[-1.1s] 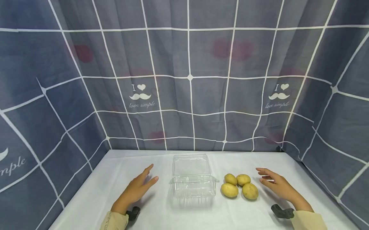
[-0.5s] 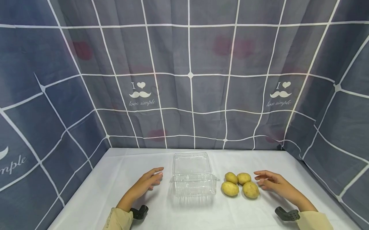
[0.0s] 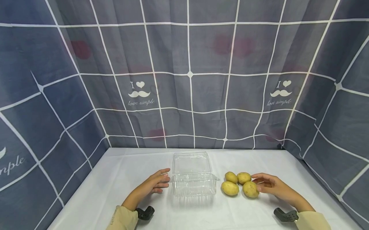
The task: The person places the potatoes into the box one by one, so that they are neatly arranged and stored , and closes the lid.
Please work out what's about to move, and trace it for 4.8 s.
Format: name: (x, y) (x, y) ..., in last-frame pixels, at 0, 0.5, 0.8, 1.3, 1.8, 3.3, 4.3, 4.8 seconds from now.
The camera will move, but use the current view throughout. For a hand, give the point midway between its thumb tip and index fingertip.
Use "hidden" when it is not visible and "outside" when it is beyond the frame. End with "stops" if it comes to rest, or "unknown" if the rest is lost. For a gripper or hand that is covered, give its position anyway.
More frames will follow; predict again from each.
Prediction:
yellow potato: (251, 190) (251, 190) (251, 189) (251, 189) (252, 189) (243, 183) (232, 179) (226, 178)
left hand: (166, 174) (171, 177) (172, 178) (173, 179) (174, 182) unknown
right hand: (255, 184) (253, 190) (252, 190) (252, 191) (253, 191) (246, 184) (235, 181) (228, 179)

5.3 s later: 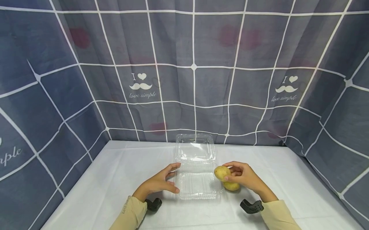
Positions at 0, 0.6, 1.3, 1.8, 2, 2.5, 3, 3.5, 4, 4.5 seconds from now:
yellow potato: (222, 173) (215, 172) (207, 173) (201, 173) (199, 174) (194, 177) (190, 180) (188, 184) (186, 187) (186, 187)
right hand: (223, 174) (216, 174) (208, 174) (201, 175) (199, 176) (195, 178) (190, 181) (187, 186) (186, 189) (186, 190)

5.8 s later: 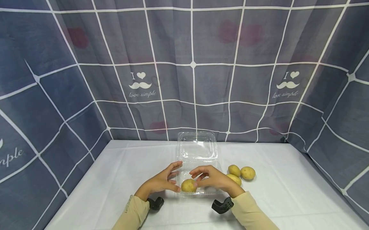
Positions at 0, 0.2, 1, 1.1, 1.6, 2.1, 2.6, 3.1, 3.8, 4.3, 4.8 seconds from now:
right hand: (191, 182) (192, 181) (201, 176) (202, 176) (207, 174) (214, 172) (221, 168) (231, 163) (243, 161) (248, 164) (249, 168)

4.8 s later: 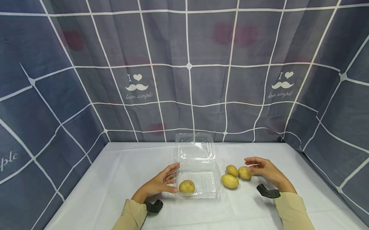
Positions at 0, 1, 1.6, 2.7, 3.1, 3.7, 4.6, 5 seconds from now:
yellow potato: (245, 173) (245, 172) (246, 172) (245, 168) (243, 167) (240, 165) (230, 164) (225, 166)
right hand: (247, 167) (245, 174) (246, 174) (244, 169) (243, 167) (239, 165) (229, 166) (224, 168)

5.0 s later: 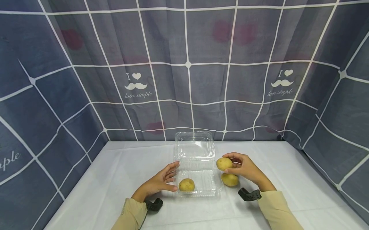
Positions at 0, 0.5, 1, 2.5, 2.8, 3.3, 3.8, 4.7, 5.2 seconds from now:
yellow potato: (224, 164) (219, 165) (214, 166) (200, 166) (199, 166) (195, 165) (192, 167) (189, 170) (186, 171)
right hand: (224, 166) (218, 167) (213, 167) (199, 168) (197, 168) (193, 167) (191, 168) (186, 172) (184, 173)

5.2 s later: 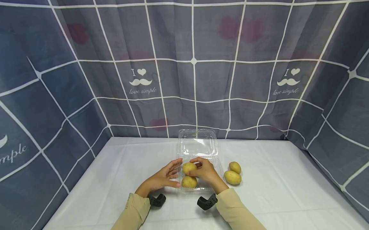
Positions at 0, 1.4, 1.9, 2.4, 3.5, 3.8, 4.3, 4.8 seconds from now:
right hand: (188, 170) (189, 170) (191, 171) (195, 171) (215, 164) (220, 162) (229, 158) (235, 158)

